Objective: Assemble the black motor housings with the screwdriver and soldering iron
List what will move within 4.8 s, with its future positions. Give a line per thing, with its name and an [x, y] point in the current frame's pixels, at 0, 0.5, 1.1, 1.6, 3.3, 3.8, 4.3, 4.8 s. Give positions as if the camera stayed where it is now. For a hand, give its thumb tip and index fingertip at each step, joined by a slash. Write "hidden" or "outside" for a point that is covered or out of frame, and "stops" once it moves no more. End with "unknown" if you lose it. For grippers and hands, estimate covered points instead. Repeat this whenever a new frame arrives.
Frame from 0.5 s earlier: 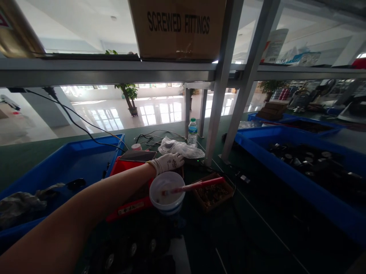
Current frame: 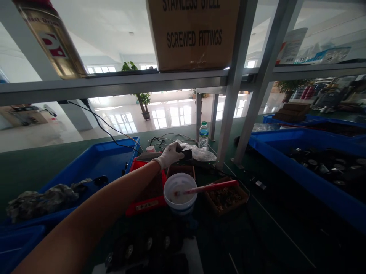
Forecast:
black motor housing: [185, 154] [168, 205] outside outside hidden hidden hidden [167, 252]
left hand: [187, 152]/[186, 148] [164, 212]/[161, 198] outside outside/[163, 237] unknown

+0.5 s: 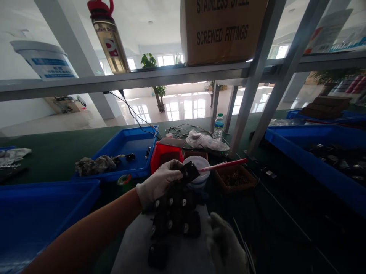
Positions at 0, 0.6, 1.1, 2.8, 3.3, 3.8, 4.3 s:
black motor housing: [189, 172] [185, 231] [182, 215] hidden hidden hidden [187, 202]
left hand: [187, 175]/[183, 167] [178, 248]/[182, 215] [183, 227]/[184, 194] unknown
right hand: [204, 229]/[211, 209] [187, 252]/[192, 210] [245, 191]/[240, 187] [240, 174]/[242, 169] [243, 174]/[245, 169] [240, 169]/[242, 165] [206, 203]/[204, 202]

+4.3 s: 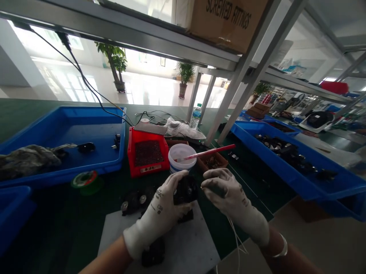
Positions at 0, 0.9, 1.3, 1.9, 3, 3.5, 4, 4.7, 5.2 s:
black motor housing: [186, 190] [193, 201] [192, 198] hidden hidden hidden [180, 190] [192, 197] [193, 201]
left hand: [190, 201]/[189, 173] [190, 212]/[198, 184] unknown
right hand: [205, 188]/[202, 187] [202, 192]/[201, 194] [203, 198]/[200, 196] [239, 163]/[240, 162] [210, 159]/[211, 154] unknown

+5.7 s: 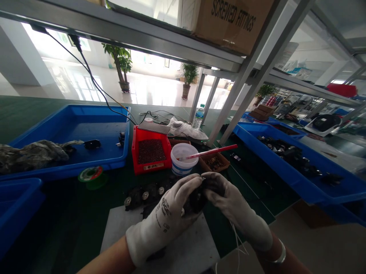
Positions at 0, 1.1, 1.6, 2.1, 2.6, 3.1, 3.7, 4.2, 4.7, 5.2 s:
black motor housing: [196, 198] [190, 188] [188, 186] [188, 184] [186, 181] [186, 181] [185, 182] [184, 182] [183, 182] [188, 189]
left hand: [195, 209]/[201, 181] [195, 199]/[192, 190] [193, 196]/[194, 193] [185, 191]/[189, 189] [182, 187]/[185, 180] [182, 188]/[185, 180] [182, 189]/[188, 180] [182, 189]/[188, 179] [185, 188]/[182, 168] [188, 195]/[185, 174]
right hand: [203, 190]/[200, 178] [205, 181]/[197, 174] [200, 181]/[194, 180] [212, 163]/[212, 161] [207, 163]/[207, 161] [207, 162]/[207, 159] [206, 162]/[207, 159] [207, 161]/[208, 159] [210, 171]/[208, 171] [198, 176]/[196, 178]

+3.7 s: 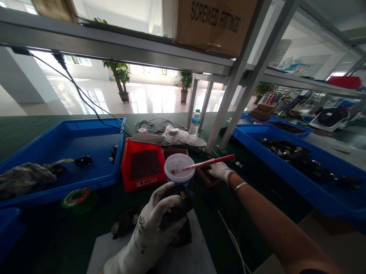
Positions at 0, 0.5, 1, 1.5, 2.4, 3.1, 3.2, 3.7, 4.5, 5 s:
black motor housing: [176, 203] [176, 203] [174, 204] [179, 213] [178, 216] [180, 211] [180, 211] [181, 207] [156, 189] [155, 185]
red-handled brush: [204, 164] [204, 164] [204, 164] [204, 164] [204, 164] [204, 164] [204, 164] [204, 164] [200, 160] [239, 161]
left hand: [174, 212]/[179, 202] [174, 212]/[179, 200] [177, 211]/[171, 188] [181, 219]/[174, 195] [182, 222]/[177, 198] [182, 219]/[179, 195] [182, 219]/[180, 196] [183, 219]/[183, 214] [161, 195]/[149, 171] [159, 193]/[145, 165]
right hand: [205, 171]/[206, 168] [206, 170]/[207, 167] [206, 185]/[205, 186] [191, 196]/[189, 198] [190, 201]/[184, 204] [189, 199]/[185, 189] [189, 199]/[185, 190] [192, 196]/[185, 192] [196, 153]/[198, 158] [223, 154]/[216, 158]

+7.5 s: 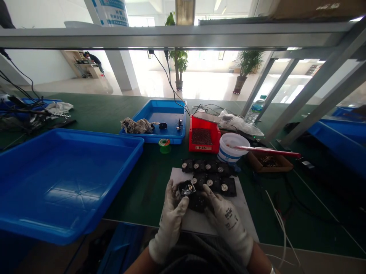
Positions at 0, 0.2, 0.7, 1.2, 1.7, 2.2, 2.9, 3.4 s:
black motor housing: [185, 192] [185, 191] [195, 209] [197, 208] [201, 217] [204, 216] [206, 212] [207, 212]
black housing cover: [199, 201] [203, 202] [206, 207] [207, 207] [206, 218] [210, 215] [207, 216] [210, 210]
left hand: [185, 194]/[172, 179] [181, 195]/[171, 179] [196, 228]/[186, 181] [200, 229]/[192, 180] [197, 238]/[197, 187] [197, 224]/[206, 196] [206, 212]/[202, 194] [209, 208]/[203, 195]
right hand: [210, 203]/[202, 184] [215, 206]/[214, 183] [206, 198]/[198, 180] [207, 198]/[200, 180] [208, 209]/[198, 205] [209, 221]/[202, 213] [247, 188]/[244, 184] [250, 176]/[256, 176]

